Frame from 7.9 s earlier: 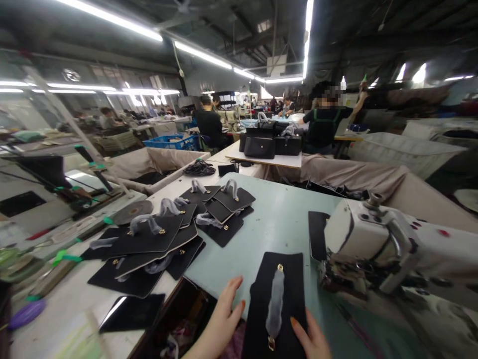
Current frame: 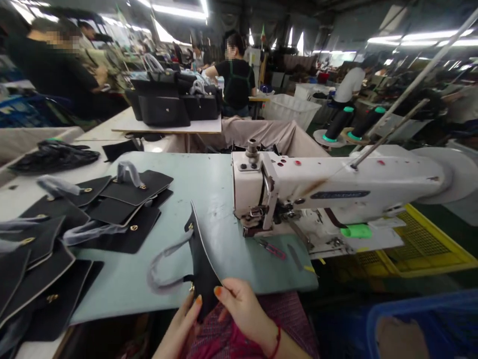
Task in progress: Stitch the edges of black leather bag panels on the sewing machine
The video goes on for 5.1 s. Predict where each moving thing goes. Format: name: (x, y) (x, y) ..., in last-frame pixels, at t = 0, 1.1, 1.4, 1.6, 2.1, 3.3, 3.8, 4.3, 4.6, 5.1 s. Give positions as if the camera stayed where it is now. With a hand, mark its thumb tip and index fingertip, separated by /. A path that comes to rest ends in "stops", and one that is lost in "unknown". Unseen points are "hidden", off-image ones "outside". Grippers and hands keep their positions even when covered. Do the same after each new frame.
black leather panel with wrapped handle: (203, 267) (227, 227) (228, 229) (228, 229) (225, 226) (223, 219) (218, 219) (216, 241) stops
right hand: (217, 285)/(217, 304) (243, 230)/(236, 244) (243, 230)/(236, 243) (243, 231)/(237, 245) (242, 232)/(236, 248) (238, 226)/(230, 240) (241, 227)/(237, 244) (250, 229)/(251, 247) (271, 250)/(269, 246) (286, 257)/(281, 254)

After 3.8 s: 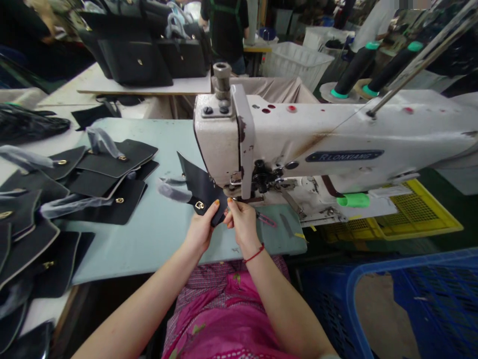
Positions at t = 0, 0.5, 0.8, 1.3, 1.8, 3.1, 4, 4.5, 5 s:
black leather panel with wrapped handle: (202, 189) (201, 212) (199, 211) (199, 211) (199, 211) (199, 211) (195, 216) (194, 208) (192, 210)
pink thread snips: (266, 219) (266, 219) (266, 219) (270, 222) (224, 198) (254, 217) (268, 223) stops
black leather panel: hidden hidden hidden (224, 169) (211, 152) hidden hidden hidden hidden
left hand: (221, 203)/(220, 205) (233, 212)/(233, 208) (244, 243)/(250, 244) unknown
right hand: (229, 198)/(226, 215) (239, 200)/(240, 217) (263, 220)/(262, 216) (278, 226)/(274, 223) (225, 205)/(227, 204) (252, 218)/(248, 217) (232, 211)/(239, 226) (232, 202)/(237, 216) (235, 217)/(236, 230)

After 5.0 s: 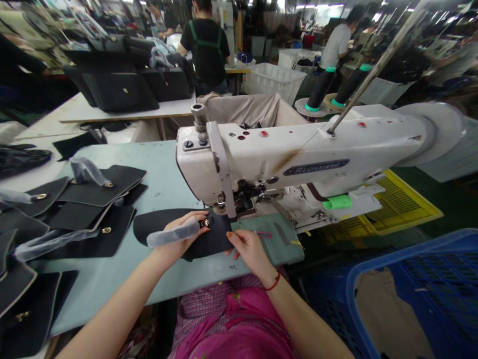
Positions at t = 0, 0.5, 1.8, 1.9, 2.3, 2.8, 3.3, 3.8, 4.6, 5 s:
left hand: (205, 229)/(205, 219) (205, 225)/(206, 218) (205, 228)/(205, 220) (206, 230)/(205, 221) (207, 230)/(205, 223) (207, 225)/(205, 221) (203, 217)/(201, 212) (204, 211)/(197, 214) (221, 224)/(222, 233) (222, 221)/(221, 237)
right hand: (228, 233)/(231, 246) (227, 236)/(228, 248) (227, 236)/(230, 251) (228, 236)/(232, 251) (228, 236)/(234, 251) (227, 230)/(231, 247) (226, 223)/(229, 241) (224, 218)/(228, 235) (224, 215)/(231, 237) (228, 222)/(228, 233)

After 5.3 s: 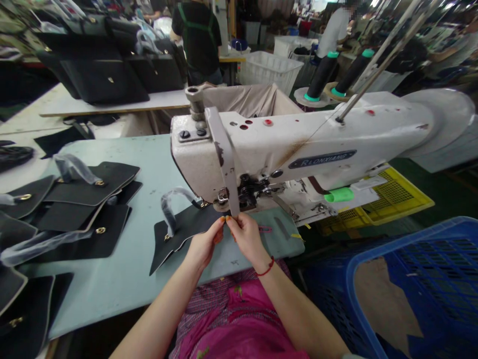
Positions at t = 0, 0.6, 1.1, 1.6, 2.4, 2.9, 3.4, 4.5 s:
black leather panel with wrapped handle: (185, 229) (184, 228) (181, 225) (181, 225) (186, 245) (187, 247) (195, 265) (229, 271)
left hand: (223, 220)/(219, 232) (223, 215)/(218, 231) (221, 209)/(218, 224) (219, 207)/(219, 218) (217, 219)/(219, 227) unknown
right hand: (227, 217)/(232, 229) (239, 236)/(234, 243) (239, 244)/(233, 250) (238, 245)/(233, 251) (228, 223)/(218, 221) (213, 213)/(212, 226) (216, 215)/(223, 231) (231, 258)/(227, 257)

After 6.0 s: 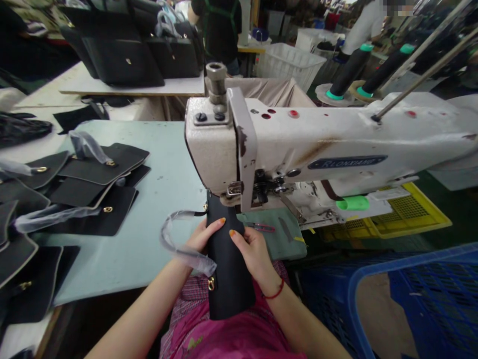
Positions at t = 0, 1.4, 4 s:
black leather panel with wrapped handle: (228, 254) (217, 228) (200, 210)
left hand: (227, 220)/(227, 217) (221, 204)/(224, 204) unknown
right hand: (232, 232)/(229, 238) (233, 207)/(233, 221) (223, 209)/(216, 218)

